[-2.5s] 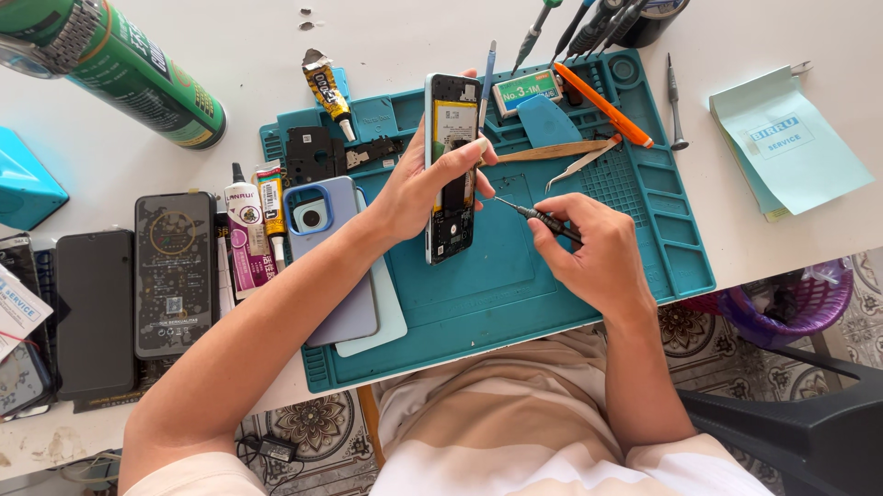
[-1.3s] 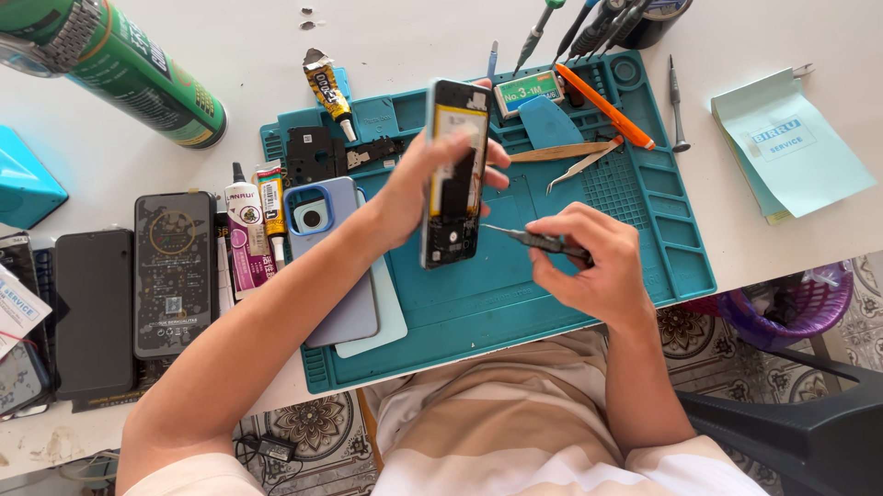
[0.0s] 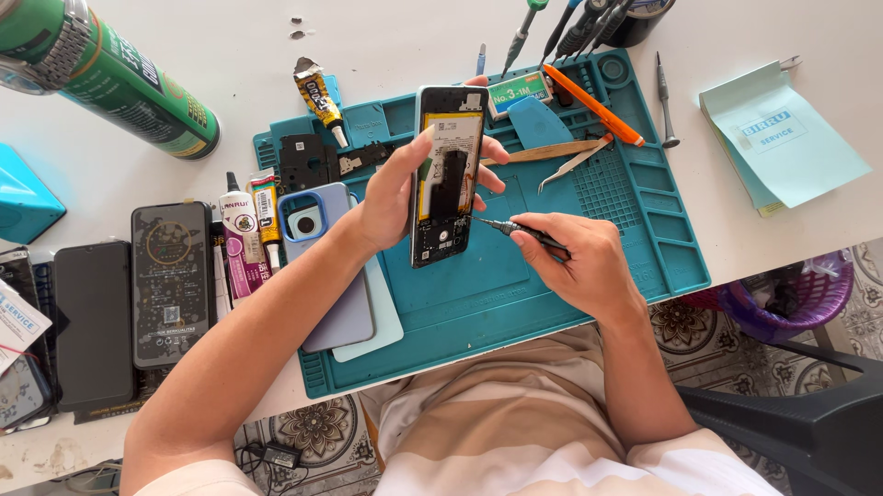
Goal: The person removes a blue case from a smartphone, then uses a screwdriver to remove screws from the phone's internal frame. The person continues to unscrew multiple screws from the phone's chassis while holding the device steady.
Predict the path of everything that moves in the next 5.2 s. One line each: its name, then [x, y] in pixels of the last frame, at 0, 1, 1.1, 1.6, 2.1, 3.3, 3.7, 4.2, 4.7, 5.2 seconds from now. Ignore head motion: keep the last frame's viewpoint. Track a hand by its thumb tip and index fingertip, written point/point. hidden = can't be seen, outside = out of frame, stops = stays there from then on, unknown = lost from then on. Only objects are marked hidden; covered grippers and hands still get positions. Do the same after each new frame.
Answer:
opened smartphone with exposed battery: [446, 175] [447, 193] [447, 193] [448, 192] stops
dark precision screwdriver with silver collar: [527, 236] [519, 246] [519, 246] [516, 247] [522, 246] [517, 248] [518, 248] [549, 230] [550, 225] [566, 215]
left hand: [424, 133]/[478, 86] [469, 168]/[466, 113] [470, 170]/[464, 112] [472, 168]/[464, 112] [480, 167]/[480, 120] [476, 168]/[474, 119] [478, 167]/[477, 120] [482, 168]/[476, 119] [478, 172]/[473, 117] [478, 172]/[471, 113]
right hand: [514, 237]/[516, 219] [512, 262]/[537, 206] [512, 261]/[541, 204] [504, 259]/[538, 204] [516, 260]/[553, 205] [510, 262]/[527, 246] [510, 261]/[527, 247] [541, 235]/[559, 231] [540, 224]/[559, 225] [558, 215]/[576, 221]

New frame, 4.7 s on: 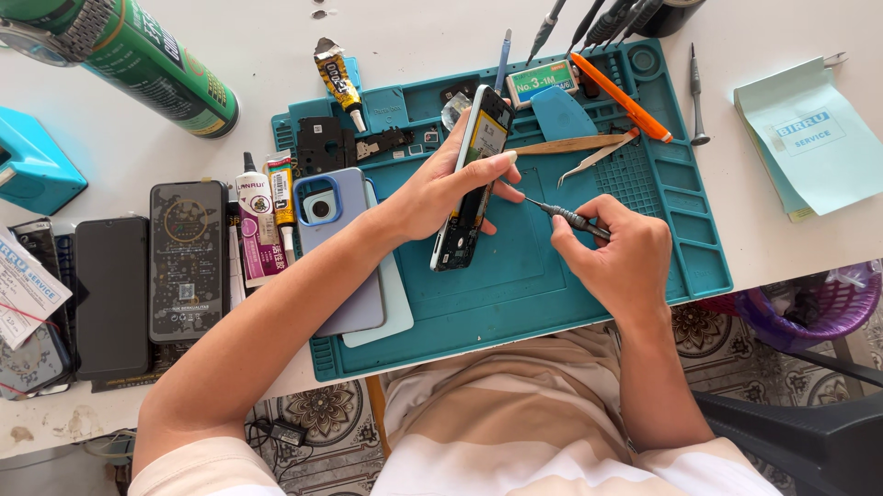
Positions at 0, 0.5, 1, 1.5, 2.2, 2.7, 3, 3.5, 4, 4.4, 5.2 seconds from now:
opened smartphone with exposed battery: [472, 178] [472, 178] [457, 162] [446, 150] [445, 143] [448, 144] [451, 150] [452, 155] [454, 162] [449, 160] [448, 157]
dark precision screwdriver with silver collar: [568, 219] [586, 210] [559, 237] [526, 240] [530, 241] [512, 245] [509, 245] [516, 251] stops
left hand: [499, 161]/[496, 105] [499, 162]/[494, 100] [453, 121]/[498, 72] [437, 114]/[488, 59] [453, 99]/[485, 71] [443, 99]/[487, 77] [451, 119]/[489, 74] [459, 152]/[475, 81] [491, 188]/[483, 125] [491, 184]/[478, 127] [481, 170]/[481, 125]
right hand: [559, 218]/[578, 220] [578, 209]/[596, 216] [558, 242]/[572, 230] [519, 255]/[532, 230] [523, 250]/[533, 231] [510, 261]/[519, 235] [506, 264]/[515, 236] [513, 262]/[522, 243] stops

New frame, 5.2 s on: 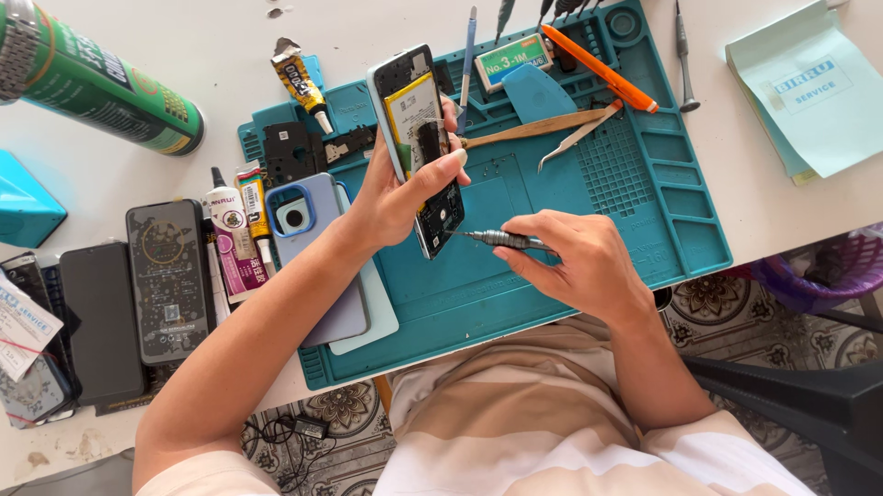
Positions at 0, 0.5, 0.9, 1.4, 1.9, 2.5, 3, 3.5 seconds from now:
dark precision screwdriver with silver collar: [504, 240] [501, 237] [500, 240] [500, 242] [500, 233] [502, 229] [501, 232] [538, 203]
left hand: [456, 159]/[454, 111] [455, 161]/[450, 110] [457, 162]/[450, 115] [457, 162]/[453, 115] [451, 148]/[448, 112] [451, 142]/[448, 105] [452, 142]/[452, 112] [447, 137]/[460, 129]
right hand: [500, 254]/[512, 231] [498, 249]/[511, 234] [497, 254]/[511, 236] [497, 253]/[510, 235] [504, 244]/[510, 194] [501, 245]/[521, 192] [510, 245]/[511, 205] [533, 208]/[551, 203]

